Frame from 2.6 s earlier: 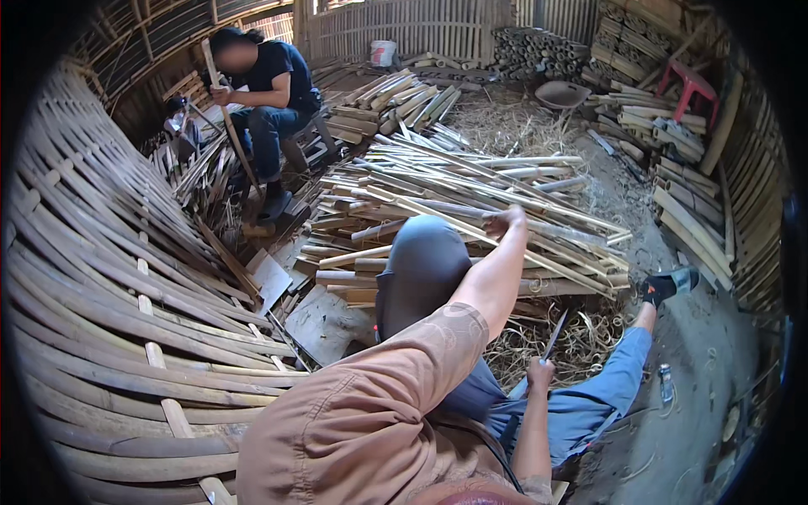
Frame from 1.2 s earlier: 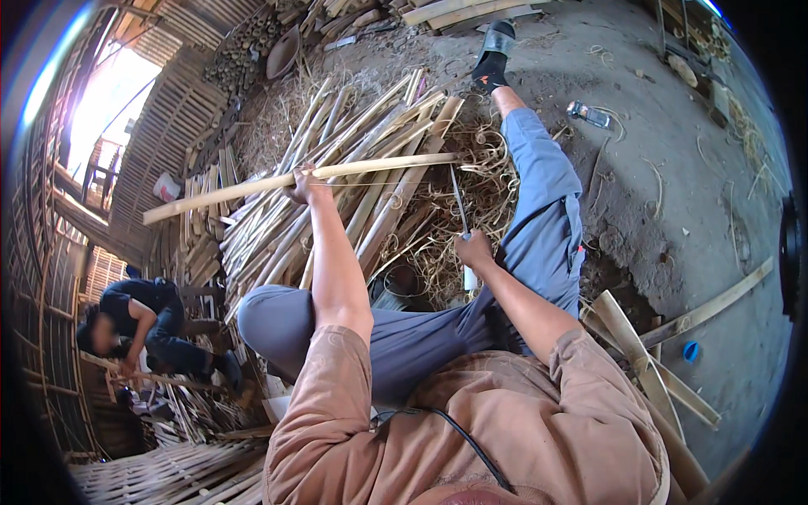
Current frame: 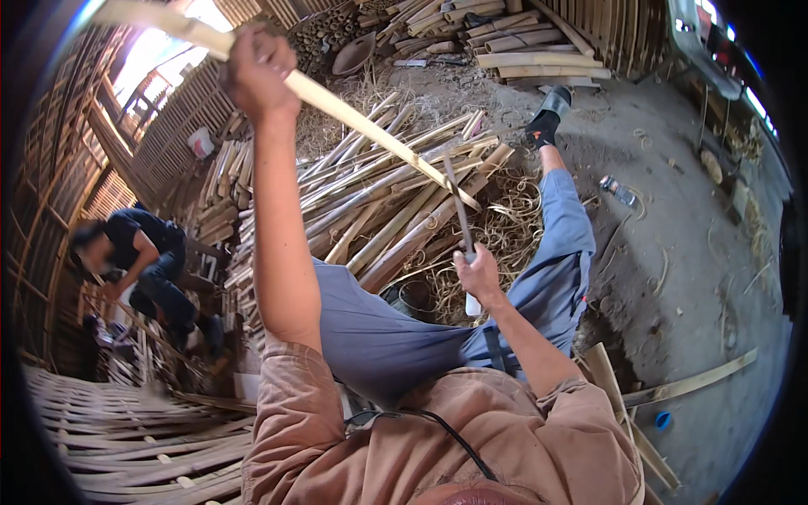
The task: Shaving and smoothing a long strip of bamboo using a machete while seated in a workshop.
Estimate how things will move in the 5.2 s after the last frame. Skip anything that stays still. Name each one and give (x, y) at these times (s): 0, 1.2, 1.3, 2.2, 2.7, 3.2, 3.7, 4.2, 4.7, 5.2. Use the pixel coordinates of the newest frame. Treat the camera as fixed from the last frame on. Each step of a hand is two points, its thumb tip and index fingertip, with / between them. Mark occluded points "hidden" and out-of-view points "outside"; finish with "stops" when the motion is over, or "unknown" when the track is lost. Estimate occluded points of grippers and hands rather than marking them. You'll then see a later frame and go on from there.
long pale bamboo strip: (316, 96) (399, 48) (424, 77) (308, 64) (269, 57) (207, 71) (200, 95) (202, 106) (195, 117) (205, 119)
machete with white handle: (462, 221) (421, 129) (445, 164) (391, 142) (400, 153) (338, 104) (313, 115) (305, 124) (319, 125) (389, 159)
left hand: (254, 30)/(268, 34) outside outside outside outside unknown
right hand: (458, 253)/(470, 250) (412, 193)/(418, 190) (445, 201)/(448, 202) (393, 196)/(404, 203) (405, 190)/(409, 191) (359, 159)/(370, 161) (343, 165)/(354, 173) (350, 182)/(360, 189) (357, 188)/(366, 189) (391, 205)/(396, 217)

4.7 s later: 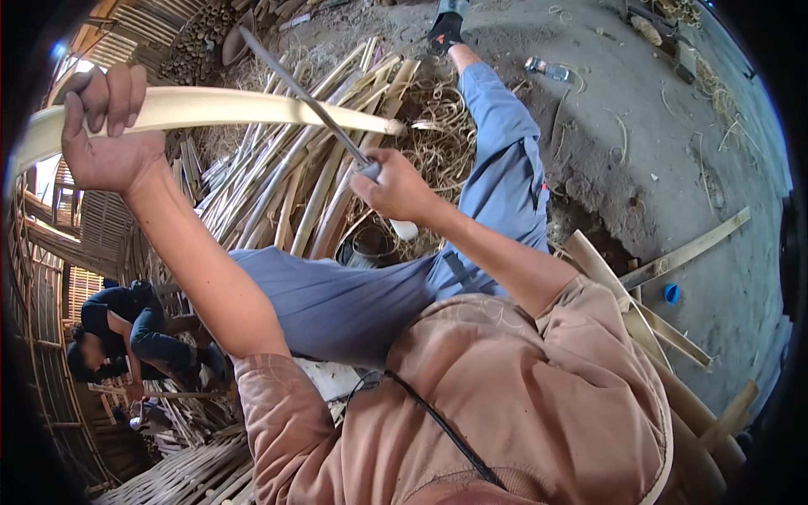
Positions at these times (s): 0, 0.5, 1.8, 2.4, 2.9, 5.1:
long pale bamboo strip: (202, 106) (212, 110) (231, 117) (228, 115) (231, 114) (262, 135)
machete with white handle: (326, 119) (395, 155) (350, 147) (348, 150) (320, 141) (401, 173)
left hand: (72, 110)/(88, 80) (102, 93)/(108, 117) (116, 96)/(119, 116) (118, 94)/(120, 109) (116, 98)/(115, 124) (109, 102)/(115, 103)
right hand: (362, 183)/(371, 184) (396, 201)/(400, 214) (376, 192)/(382, 189) (368, 184)/(370, 182) (354, 188)/(359, 187) (427, 224)/(432, 226)

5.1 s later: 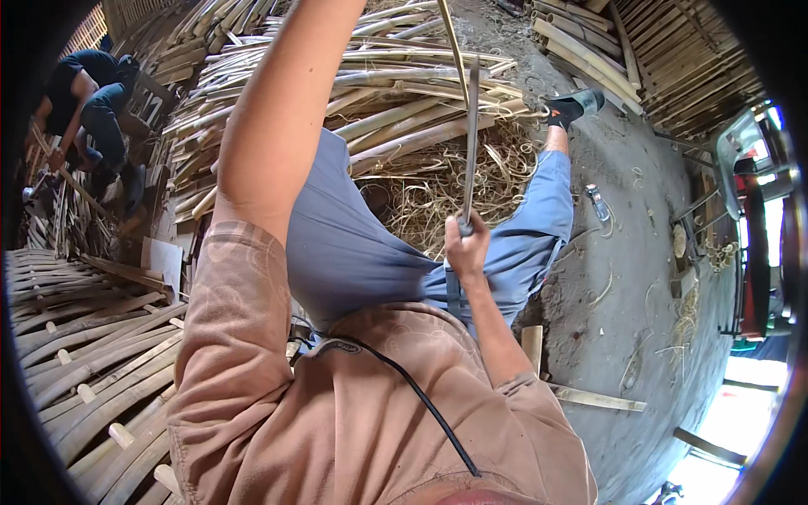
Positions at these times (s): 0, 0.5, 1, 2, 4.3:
long pale bamboo strip: (449, 32) hidden hidden (613, 14) outside
machete with white handle: (471, 164) (509, 139) (518, 176) (517, 178) (463, 203)
right hand: (454, 219)/(455, 224) (488, 166)/(487, 169) (494, 198)/(492, 203) (492, 194)/(488, 198) (461, 197)/(459, 205)

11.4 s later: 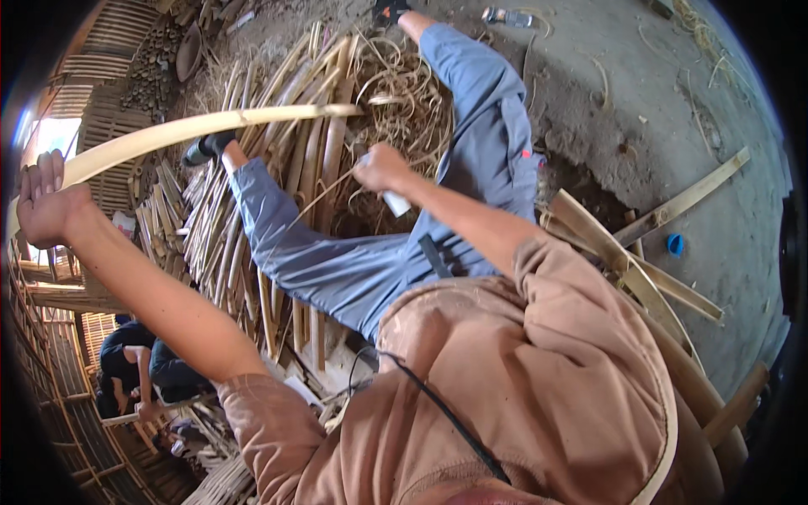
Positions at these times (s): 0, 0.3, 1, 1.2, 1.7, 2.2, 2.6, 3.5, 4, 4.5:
long pale bamboo strip: (164, 134) (166, 115) (137, 159) (134, 147) (121, 127) (144, 175) (200, 244) (205, 274) (195, 263) (188, 257)
machete with white handle: (366, 162) (401, 145) (403, 143) (402, 139) (390, 119) (338, 127) (339, 146) (300, 180) (259, 207) (297, 157)
left hand: (32, 188)/(38, 188) (37, 160)/(42, 150) unknown
right hand: (359, 171)/(372, 177) (404, 173)/(407, 172) (405, 169)/(409, 174) (405, 166)/(412, 162) (394, 154)/(399, 154) (358, 145)/(359, 158) (359, 166)/(362, 179) (325, 204)/(330, 225) (299, 216)/(312, 231) (311, 171)/(317, 192)

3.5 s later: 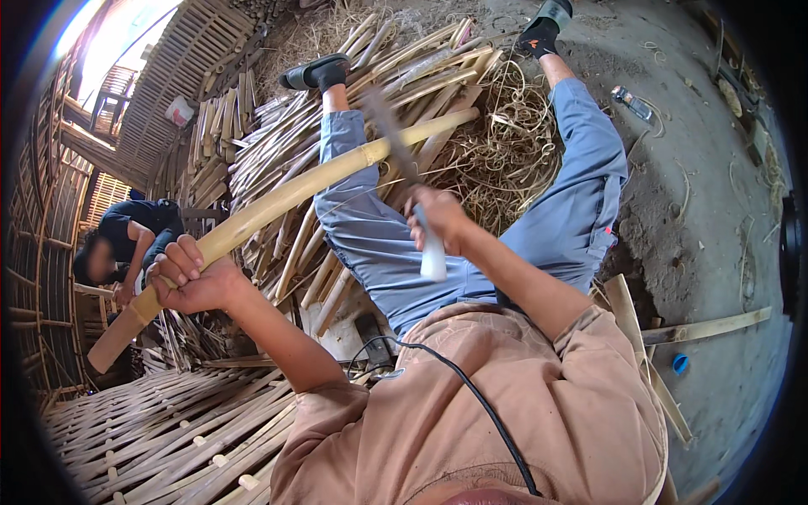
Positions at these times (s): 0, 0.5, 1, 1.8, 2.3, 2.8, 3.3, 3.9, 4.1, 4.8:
long pale bamboo strip: (275, 203) (267, 187) (263, 178) (256, 180) (258, 181) (258, 184) (251, 179) (246, 168) (248, 172) (239, 152)
machete with white handle: (401, 158) (352, 163) (408, 135) (371, 148) (388, 147) (391, 147) (364, 150) (361, 149) (356, 157) (347, 159)
left hand: (153, 273)/(178, 285) (147, 255)/(161, 258) (146, 239)/(150, 231) (145, 229)/(152, 233) (149, 223)/(153, 225) (151, 223)/(157, 227) (153, 225)/(158, 229) (144, 208)/(151, 209) (146, 212)/(152, 211) (138, 190)/(141, 192)
right hand: (415, 191)/(412, 213) (389, 191)/(394, 210) (414, 154)/(412, 176) (391, 185)/(397, 205) (399, 178)/(401, 199) (403, 173)/(405, 191) (387, 181)/(394, 199) (379, 179)/(385, 197) (373, 192)/(377, 212) (372, 184)/(385, 207)

